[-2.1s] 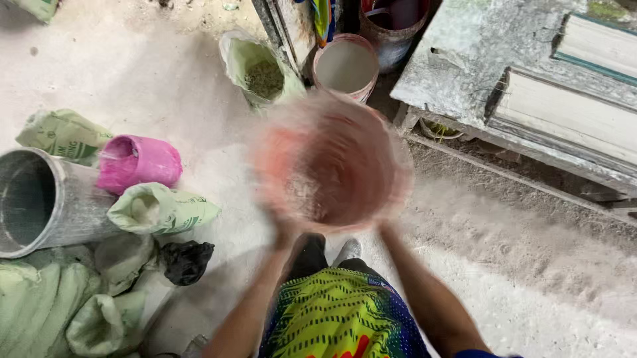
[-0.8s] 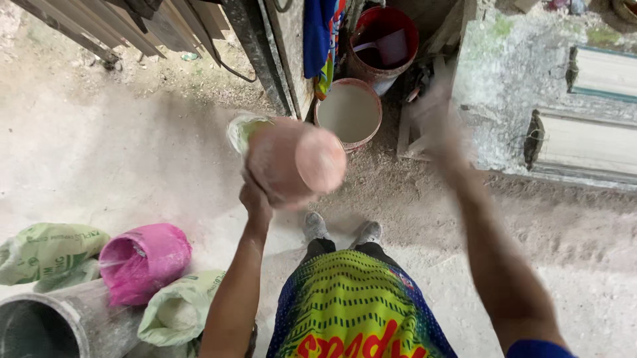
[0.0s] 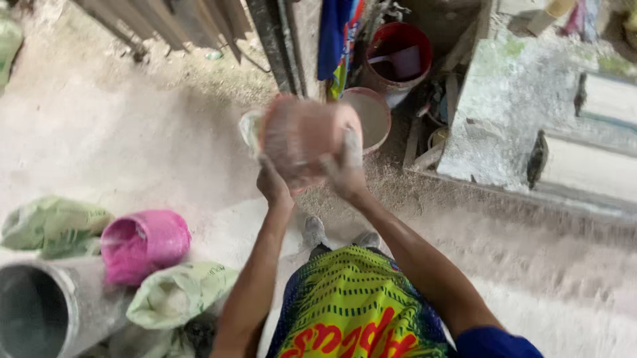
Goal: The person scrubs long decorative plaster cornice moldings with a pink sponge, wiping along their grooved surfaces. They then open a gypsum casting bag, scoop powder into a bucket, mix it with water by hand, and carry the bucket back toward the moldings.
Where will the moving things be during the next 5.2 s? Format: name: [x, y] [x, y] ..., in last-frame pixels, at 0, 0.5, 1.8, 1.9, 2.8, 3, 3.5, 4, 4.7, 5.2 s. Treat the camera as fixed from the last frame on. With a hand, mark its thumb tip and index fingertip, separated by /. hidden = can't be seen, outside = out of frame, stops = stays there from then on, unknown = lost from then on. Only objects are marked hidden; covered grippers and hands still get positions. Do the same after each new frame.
orange plaster-stained bucket: [307, 139] [305, 171] [337, 194] [338, 197] [394, 204] [467, 177] [483, 182] [497, 152] [508, 154] [508, 154]
left hand: [264, 156]/[280, 161] [305, 160]/[306, 163] [332, 187]/[315, 172] [336, 189]/[329, 188] [367, 157]/[365, 164] [360, 133]/[367, 131] [344, 197]/[338, 197] [338, 195]/[338, 197] [391, 206]/[396, 188] [365, 188]/[382, 199]
right hand: [326, 159]/[338, 137] [453, 132]/[459, 90] [401, 136]/[399, 124] [519, 121]/[522, 84] [441, 182]/[423, 192] [515, 184]/[483, 174] [535, 221]/[514, 213] [457, 186]/[474, 196] [388, 206]/[393, 194] [380, 199]/[386, 184]

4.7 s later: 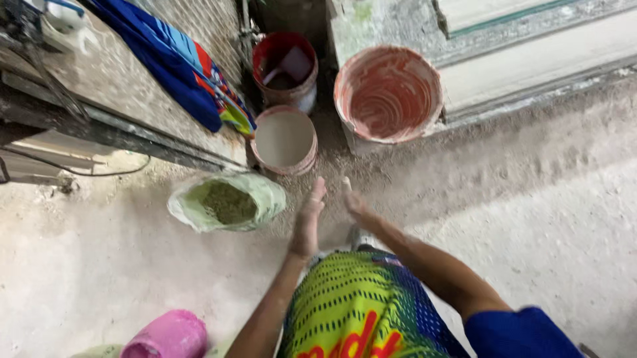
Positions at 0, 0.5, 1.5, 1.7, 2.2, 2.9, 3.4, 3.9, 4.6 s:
orange plaster-stained bucket: [388, 95] [388, 95] [380, 45] [374, 27] [362, 38] [362, 38] [362, 38] [362, 38] [388, 85]
narrow metal putty knife: hidden hidden hidden hidden hidden hidden outside [579, 2] [399, 94]
left hand: [315, 200]/[317, 179] [289, 196]/[317, 193] [338, 96]/[339, 100] [332, 78]/[335, 85] [390, 155]/[387, 158] [463, 115]/[456, 117] [442, 130]/[436, 135] [394, 118]/[376, 125] [362, 123]/[336, 103]
right hand: [325, 197]/[328, 182] [312, 196]/[312, 179] [421, 42]/[412, 39] [406, 40]/[398, 56] [490, 63]/[481, 71] outside outside [581, 23]/[582, 28] [420, 116]/[414, 98]

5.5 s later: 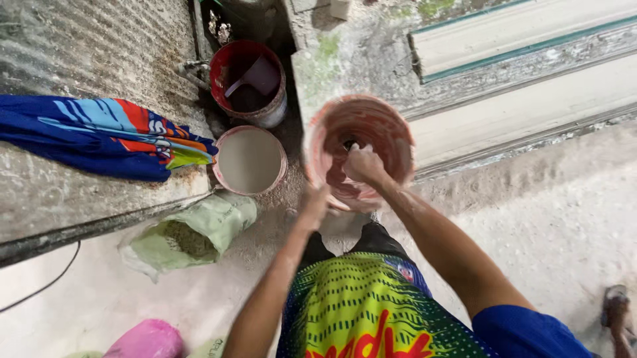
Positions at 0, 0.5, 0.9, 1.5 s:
orange plaster-stained bucket: [358, 153] [376, 154] [371, 154] [379, 151]
narrow metal putty knife: [350, 145] [353, 147] [356, 147] [381, 155]
left hand: [327, 184]/[321, 173] [343, 180]/[333, 170] [336, 176]/[329, 165] [345, 184]/[339, 174]
right hand: [345, 155]/[355, 144] [363, 155]/[370, 158] [367, 160]/[373, 160] [385, 172]/[384, 168]

